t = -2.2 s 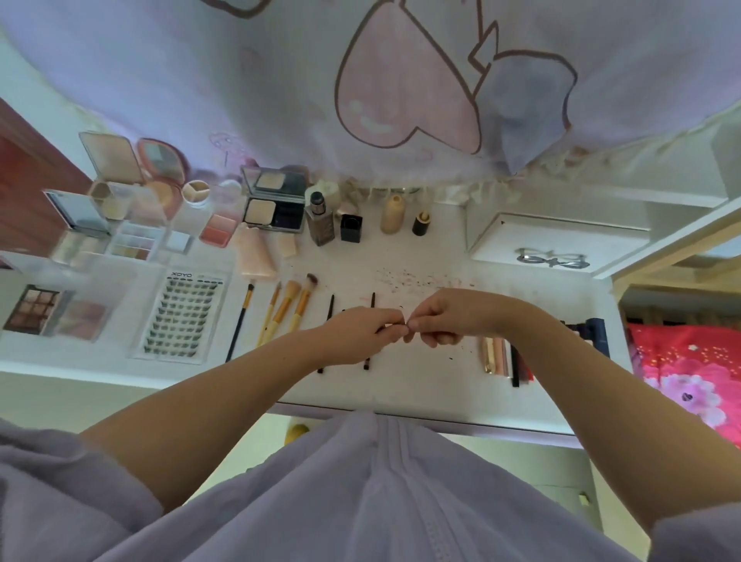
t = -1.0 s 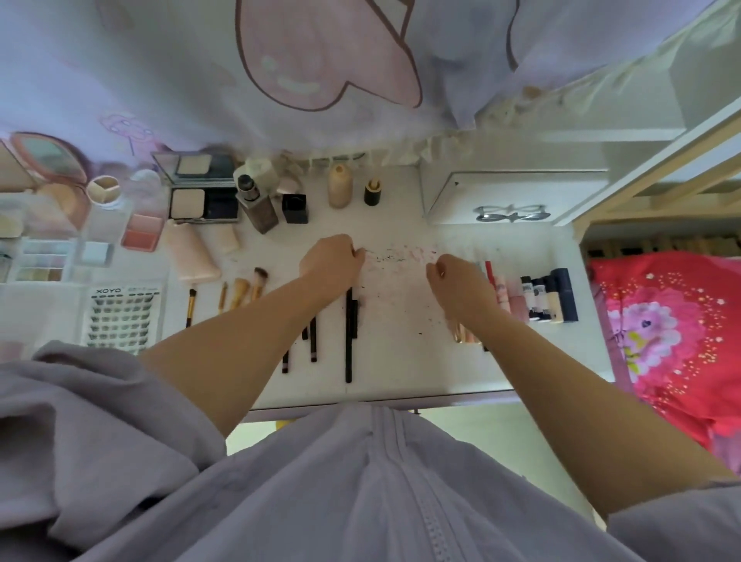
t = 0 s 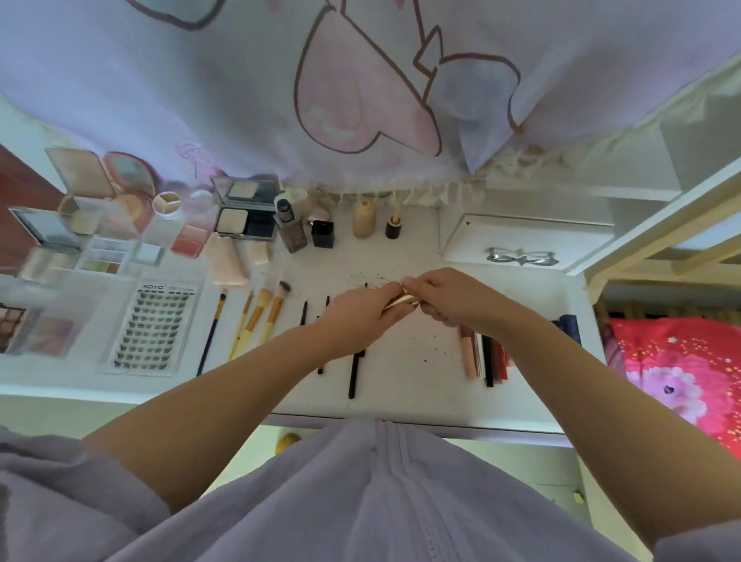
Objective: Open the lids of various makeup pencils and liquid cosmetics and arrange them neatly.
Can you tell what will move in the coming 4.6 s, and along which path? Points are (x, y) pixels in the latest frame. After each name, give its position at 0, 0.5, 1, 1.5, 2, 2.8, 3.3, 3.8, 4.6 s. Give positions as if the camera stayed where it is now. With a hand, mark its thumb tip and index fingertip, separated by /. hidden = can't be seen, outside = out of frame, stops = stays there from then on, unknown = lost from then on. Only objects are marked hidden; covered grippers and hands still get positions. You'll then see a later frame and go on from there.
gold mascara tube: (401, 302) (314, 300) (312, 286) (312, 270) (322, 263) (336, 262) (335, 261) (346, 267) (348, 263)
gold mascara wand cap: hidden (403, 276) (406, 262) (400, 254) (403, 252) (406, 255) (402, 255) stops
left hand: (410, 301)/(406, 294) (367, 283)/(354, 282) (374, 267)/(355, 286) (369, 262)/(352, 277) (371, 258)/(354, 272) stops
right hand: (400, 277)/(416, 308) (388, 248)/(388, 287) (398, 233)/(405, 280) (401, 231)/(397, 270) (407, 248)/(395, 262) (409, 239)/(397, 270) (404, 241)/(395, 266) (402, 252)/(398, 268) (398, 248)/(395, 270)

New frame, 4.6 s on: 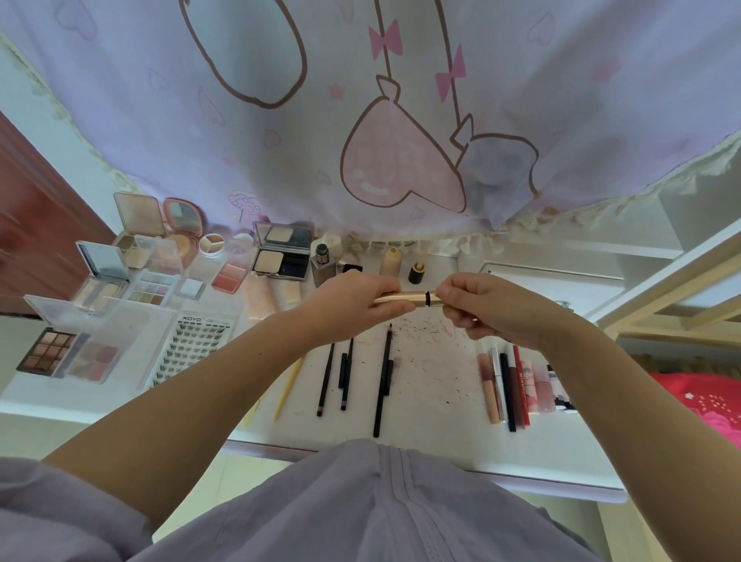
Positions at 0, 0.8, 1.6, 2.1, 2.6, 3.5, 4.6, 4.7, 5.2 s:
short black pencil cap: (389, 378) (389, 378) (378, 385) (372, 388) (368, 376) stops
gold mascara tube: (402, 299) (380, 317) (402, 365) (383, 375) (382, 359) stops
gold mascara wand cap: (440, 299) (468, 319) (416, 362) (394, 366) stops
peach pink cosmetic tube: (490, 390) (490, 390) (490, 390) (487, 383) (485, 376) (392, 316) (402, 316) (403, 314) (408, 311)
pink applicator wand cap: hidden hidden hidden hidden hidden (411, 312) (421, 313) (425, 313) (432, 311)
left hand: (412, 302)/(395, 308) (380, 320)/(379, 333) (411, 346)/(389, 351) (405, 322)/(389, 318) (479, 372)/(465, 358) (387, 311)/(383, 316) (405, 312)/(399, 313) (406, 312)/(400, 315) (411, 309)/(405, 311)
right hand: (435, 290)/(431, 310) (474, 322)/(473, 323) (415, 371)/(423, 380) (445, 340)/(453, 353) (473, 345)/(488, 362) (404, 288)/(404, 327) (426, 302)/(416, 324) (429, 295)/(420, 329) (437, 293)/(425, 323)

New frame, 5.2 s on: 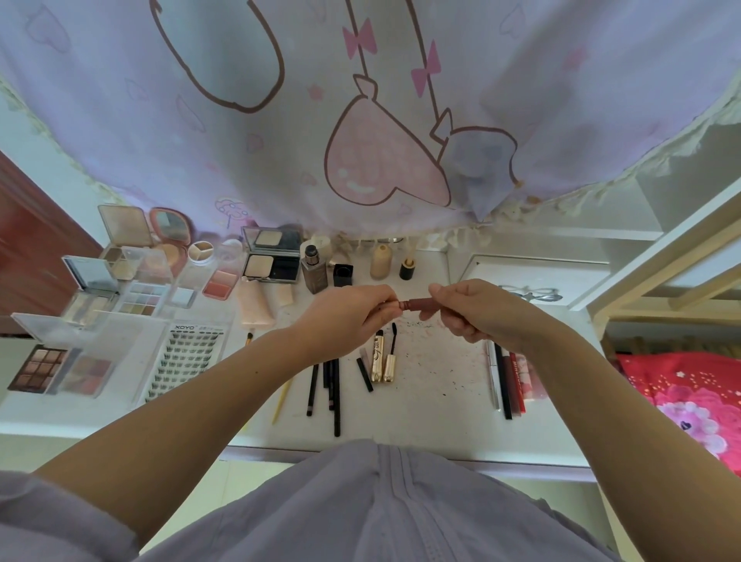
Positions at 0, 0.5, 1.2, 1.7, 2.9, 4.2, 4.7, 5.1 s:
peach pink cosmetic tube: (398, 306) (379, 323) (406, 355) (401, 375) stops
pink applicator wand cap: (423, 305) (450, 321) (418, 361) (411, 373) stops
slim silver mascara tube: (493, 377) (493, 377) (493, 377) (490, 374) (442, 341) (448, 346) (459, 344) (462, 346)
silver mascara wand cap: hidden hidden hidden hidden (467, 341) (480, 347) (493, 346) (498, 349)
left hand: (401, 304)/(396, 306) (388, 321)/(385, 331) (410, 340)/(392, 346) (490, 354)/(473, 352) (444, 338)/(435, 338) (455, 346)/(447, 344) (465, 343)/(455, 339) (468, 345)/(459, 344)
right hand: (426, 287)/(415, 317) (468, 327)/(455, 327) (418, 363)/(425, 374) (492, 332)/(496, 339) (460, 323)/(469, 348) (479, 331)/(480, 356) (487, 325)/(483, 353) (494, 324)/(492, 360)

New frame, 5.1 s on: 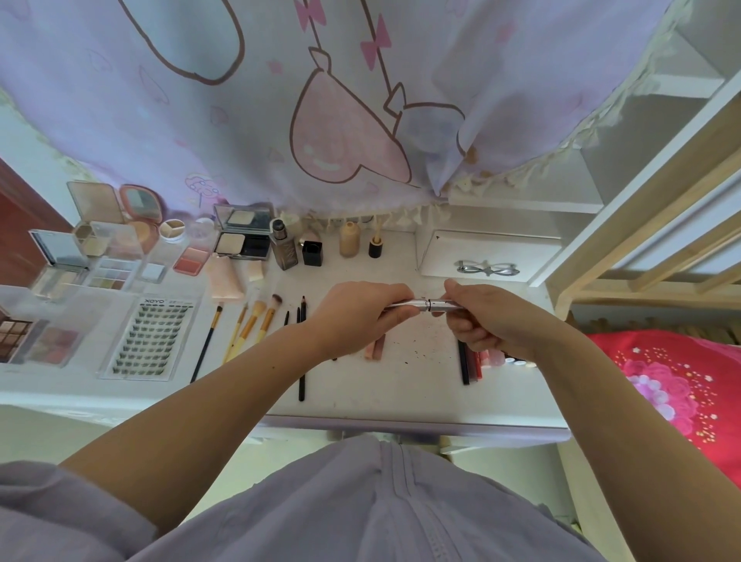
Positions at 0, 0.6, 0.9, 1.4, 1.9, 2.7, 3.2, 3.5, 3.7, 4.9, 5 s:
slim silver mascara tube: (410, 304) (412, 298) (410, 295) (407, 294) (417, 302) (406, 315) (405, 316) (403, 321) (397, 322) stops
silver mascara wand cap: (442, 306) (444, 300) (440, 298) (433, 295) (443, 303) (467, 314) (448, 337) (413, 336) (403, 335) (414, 322) (414, 322)
black eyeliner pen: (463, 360) (463, 360) (463, 360) (463, 360) (463, 360) (463, 360) (463, 360) (463, 360) (463, 360) (441, 322) (437, 317)
left hand: (416, 303)/(410, 305) (417, 297)/(412, 299) (414, 294)/(410, 298) (410, 293)/(405, 296) (419, 300)/(414, 301) (396, 315)/(394, 317) (402, 321)/(393, 330) (401, 324)/(385, 336) (397, 320)/(376, 325) (440, 327)/(435, 326) (437, 318)/(432, 319)
right hand: (439, 284)/(437, 316) (440, 284)/(439, 313) (434, 283)/(433, 307) (433, 289)/(426, 300) (442, 293)/(439, 312) (475, 311)/(464, 319) (443, 344)/(440, 350) (407, 348)/(413, 353) (404, 346)/(407, 351) (440, 296)/(447, 318) (442, 297)/(448, 322)

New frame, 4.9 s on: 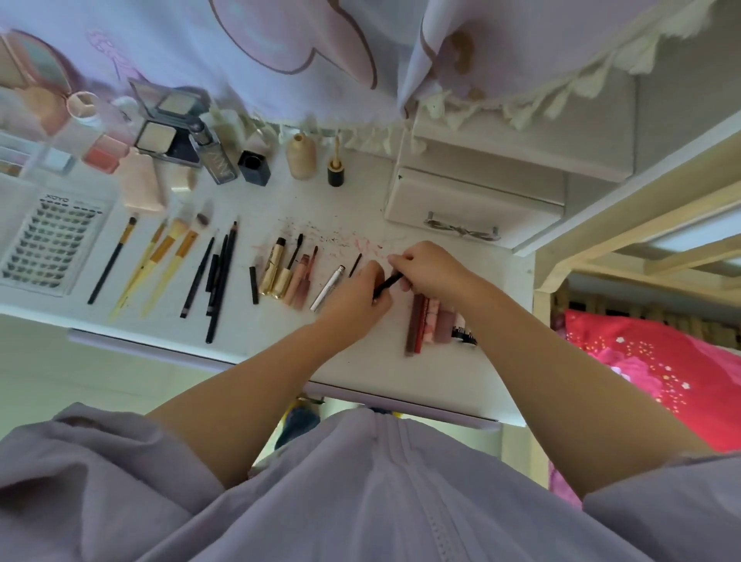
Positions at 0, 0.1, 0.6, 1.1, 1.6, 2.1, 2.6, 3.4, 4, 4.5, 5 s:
black eyeliner pen: (387, 284) (379, 280) (340, 268) (311, 285) (342, 266) (354, 306) (349, 291) (335, 304) stops
black eyeliner cap: hidden hidden hidden (359, 271) (396, 272) (381, 293) (362, 300) (359, 304) stops
reddish brown lip gloss tube: (413, 324) (413, 324) (413, 324) (413, 324) (413, 324) (413, 324) (413, 324) (398, 283) (374, 274) (369, 266) (368, 261)
silver-capped lip gloss wand: hidden hidden hidden hidden hidden (403, 272) (403, 272) (423, 275) (412, 261) (416, 258) (410, 255)
left hand: (384, 288)/(378, 287) (379, 280)/(376, 279) (350, 244)/(348, 254) (340, 263)/(330, 280) (342, 269)/(344, 277) (363, 289)/(347, 303) (350, 275)/(339, 288) (395, 287)/(391, 286) (374, 260)/(376, 273) (372, 251)/(374, 254) (369, 247)/(372, 251)
right hand: (392, 253)/(394, 281) (388, 257)/(390, 287) (376, 244)/(369, 272) (358, 265)/(350, 289) (395, 275)/(392, 284) (380, 292)/(385, 298) (368, 280)/(375, 300) (426, 256)/(423, 280) (412, 231)/(417, 284) (418, 232)/(412, 282) (413, 244)/(406, 272)

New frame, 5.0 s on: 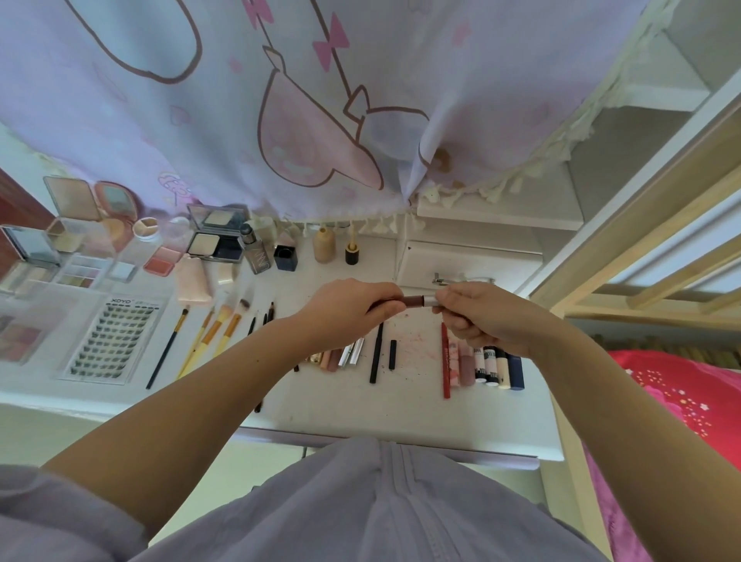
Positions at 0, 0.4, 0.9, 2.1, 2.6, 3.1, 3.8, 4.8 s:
reddish brown lip gloss tube: (410, 301) (409, 301) (407, 308) (399, 305) (360, 305) (409, 347) hidden (389, 368)
silver-capped lip gloss wand: (433, 300) (431, 300) (430, 309) (433, 304) (460, 319) (429, 356) (412, 313) (412, 313)
red lip pencil: (446, 359) (446, 359) (446, 359) (446, 359) (446, 359) (446, 359) (446, 363) (433, 324)
left hand: (401, 298)/(401, 303) (398, 300)/(398, 304) (398, 304)/(397, 308) (388, 303)/(388, 308) (350, 307)/(356, 308) (415, 334)/(397, 351) (424, 326)/(410, 325) (427, 324)/(419, 326)
right hand: (435, 291)/(433, 314) (431, 290)/(423, 310) (430, 301)/(430, 320) (438, 303)/(437, 310) (472, 319)/(459, 319) (428, 369)/(436, 368) (441, 317)/(449, 329) (438, 311)/(437, 335)

